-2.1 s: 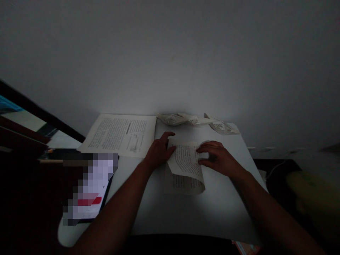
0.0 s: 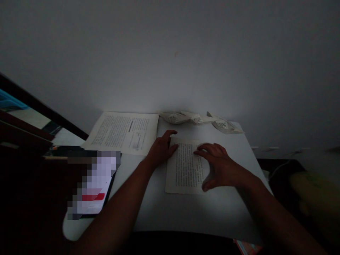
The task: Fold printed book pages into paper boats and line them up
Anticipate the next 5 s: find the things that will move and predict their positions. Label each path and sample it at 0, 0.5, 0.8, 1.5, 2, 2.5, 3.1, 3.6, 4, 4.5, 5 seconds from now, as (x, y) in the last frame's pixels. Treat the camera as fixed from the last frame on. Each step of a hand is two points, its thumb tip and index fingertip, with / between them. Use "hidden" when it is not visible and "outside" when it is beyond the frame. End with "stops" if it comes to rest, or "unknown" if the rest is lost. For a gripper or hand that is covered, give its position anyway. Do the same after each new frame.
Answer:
printed book page: (186, 166) (188, 164) (194, 161) (203, 143) (196, 142) (192, 140) (194, 140) (195, 141) (195, 140) (193, 135) (199, 131)
left hand: (176, 146)/(177, 134) (178, 145)/(176, 133) (182, 143)/(176, 130) (184, 145)/(183, 144) (165, 134)/(165, 131) (191, 154)/(191, 152) (187, 147)/(187, 148) (189, 152)/(190, 149) (189, 151)/(188, 152) (184, 148)/(184, 149) (180, 142)/(180, 143)
right hand: (206, 191)/(195, 154) (201, 167)/(203, 138) (208, 152)/(209, 150) (226, 143)/(226, 140) (215, 149)/(213, 147) (199, 153)/(196, 153) (202, 151)/(203, 151) (200, 153)/(200, 152) (205, 149)/(206, 150) (223, 141)/(224, 142) (213, 144)/(220, 128)

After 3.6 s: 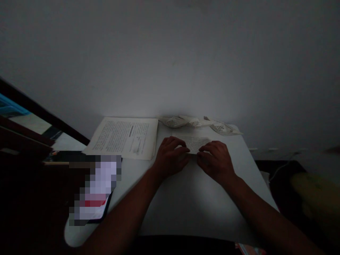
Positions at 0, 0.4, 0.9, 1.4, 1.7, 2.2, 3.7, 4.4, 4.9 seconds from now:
printed book page: (193, 145) (194, 144) (192, 139) (198, 135) (203, 139) (202, 152) (200, 158) (199, 167) (201, 169)
left hand: (188, 155)/(189, 152) (188, 155)/(187, 156) (183, 152)/(183, 153) (179, 146)/(179, 147) (182, 146)/(180, 147) (184, 151)/(186, 144) (185, 149)/(186, 154) (186, 150)/(188, 152) (184, 148)/(183, 134)
right hand: (199, 156)/(199, 156) (204, 153)/(204, 153) (221, 144)/(221, 145) (211, 147)/(217, 132) (215, 144)/(217, 137) (216, 147)/(216, 141) (212, 151)/(208, 149) (208, 159)/(206, 158) (209, 158)/(206, 156)

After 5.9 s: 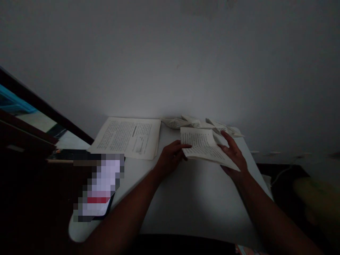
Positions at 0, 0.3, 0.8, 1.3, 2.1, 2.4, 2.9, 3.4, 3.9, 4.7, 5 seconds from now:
printed book page: (205, 147) (200, 148) (202, 140) (206, 143) (200, 171) (201, 172) (201, 173) (200, 173) (202, 175) (203, 177) (205, 190)
left hand: (187, 152)/(193, 149) (186, 150)/(191, 147) (190, 152)/(191, 158) (187, 152)/(186, 153) (199, 167)/(198, 169) (195, 158)/(193, 163) (193, 155)/(189, 165) (192, 153)/(191, 163) (193, 154)/(191, 166) (193, 157)/(190, 166) (195, 164)/(195, 165)
right hand: (222, 148)/(221, 133) (218, 159)/(214, 144) (217, 152)/(214, 150) (221, 148)/(221, 153) (212, 154)/(207, 152) (211, 154)/(208, 155) (209, 154)/(208, 156) (212, 154)/(209, 157) (213, 155)/(214, 160) (212, 155)/(214, 158) (206, 162)/(208, 166)

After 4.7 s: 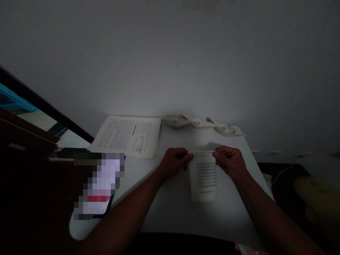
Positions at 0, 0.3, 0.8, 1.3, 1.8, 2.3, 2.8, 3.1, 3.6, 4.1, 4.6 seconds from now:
printed book page: (203, 176) (205, 189) (199, 187) (192, 161) (190, 154) (200, 162) (204, 172) (201, 165) (196, 154) (197, 162) (194, 157)
left hand: (194, 156)/(190, 164) (195, 163)/(195, 163) (197, 163)/(197, 165) (185, 148)/(186, 149) (176, 140)/(177, 140) (195, 159)/(198, 155) (199, 159)/(198, 159) (194, 159)/(197, 156) (183, 148)/(184, 146) (192, 154)/(192, 155) (187, 147)/(189, 148)
right hand: (213, 154)/(214, 157) (206, 161)/(208, 165) (200, 163)/(203, 169) (204, 158)/(208, 164) (212, 151)/(212, 156) (209, 155)/(208, 151) (205, 157)/(204, 157) (207, 153)/(207, 155) (217, 146)/(214, 145) (204, 154)/(203, 154) (209, 147)/(208, 147)

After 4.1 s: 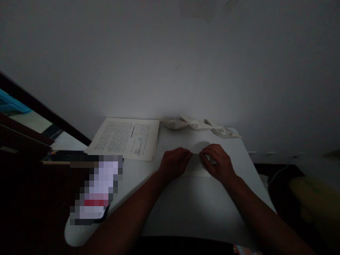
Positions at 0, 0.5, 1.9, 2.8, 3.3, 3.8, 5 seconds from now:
printed book page: (195, 164) (193, 159) (194, 147) (193, 150) (193, 146) (192, 145) (198, 146)
left hand: (191, 156)/(190, 157) (185, 149)/(187, 150) (183, 148)/(179, 153) (181, 163)/(182, 155) (183, 154)/(179, 155) (182, 154)/(178, 155) (201, 172)/(199, 158)
right hand: (202, 156)/(201, 156) (207, 149)/(206, 149) (193, 175)/(190, 160) (194, 167)/(190, 164) (199, 157)/(202, 163) (199, 154)/(203, 162) (203, 153)/(206, 160)

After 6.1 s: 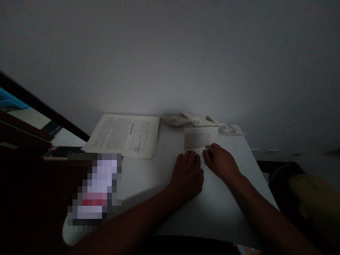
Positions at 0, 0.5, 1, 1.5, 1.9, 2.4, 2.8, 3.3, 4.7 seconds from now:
right hand: (205, 152)/(207, 158) (205, 151)/(207, 157) (205, 151)/(207, 157) (205, 151)/(208, 157) (204, 150)/(208, 158) (205, 151)/(209, 158) (205, 151)/(208, 158) (205, 151)/(209, 159) (212, 169)/(216, 163)

